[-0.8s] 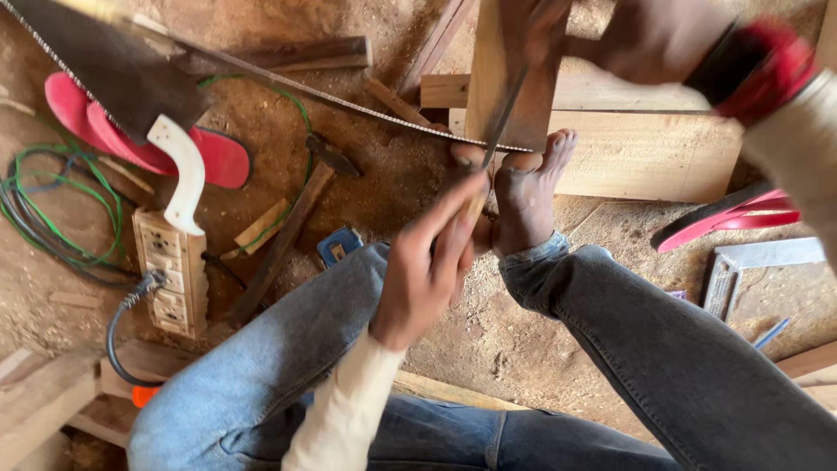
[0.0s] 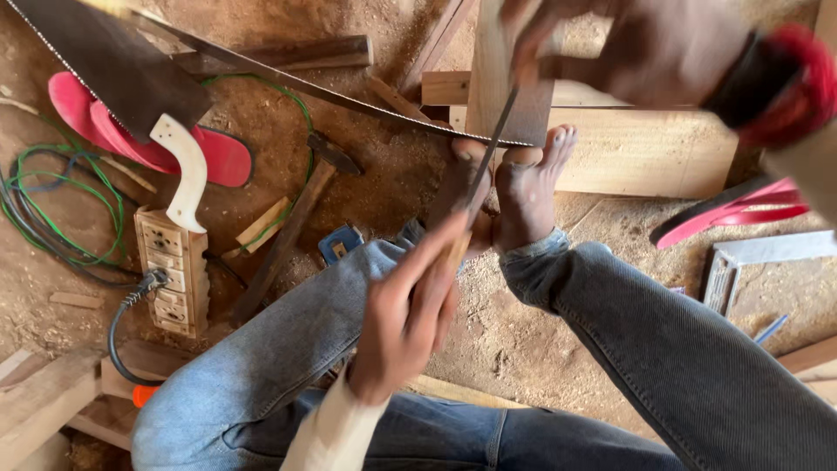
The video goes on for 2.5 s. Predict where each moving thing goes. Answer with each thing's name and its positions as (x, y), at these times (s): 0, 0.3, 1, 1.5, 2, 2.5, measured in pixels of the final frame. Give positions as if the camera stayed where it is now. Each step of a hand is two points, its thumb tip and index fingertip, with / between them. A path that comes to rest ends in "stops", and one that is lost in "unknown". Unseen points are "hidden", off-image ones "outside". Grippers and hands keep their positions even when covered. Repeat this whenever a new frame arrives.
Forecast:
metal file with wooden handle: (475, 190) (489, 157) (482, 158) (502, 152) (505, 150) (479, 232)
left hand: (450, 260)/(462, 216) (470, 220)/(480, 179) (457, 242)/(467, 201) (480, 228)/(488, 189) (486, 221)/(496, 178) (462, 295)/(470, 248)
right hand: (498, 178)/(530, 145) (468, 194)/(525, 145) (462, 200)/(534, 147) (474, 188)/(524, 132) (471, 181)/(521, 133) (471, 174)/(492, 136)

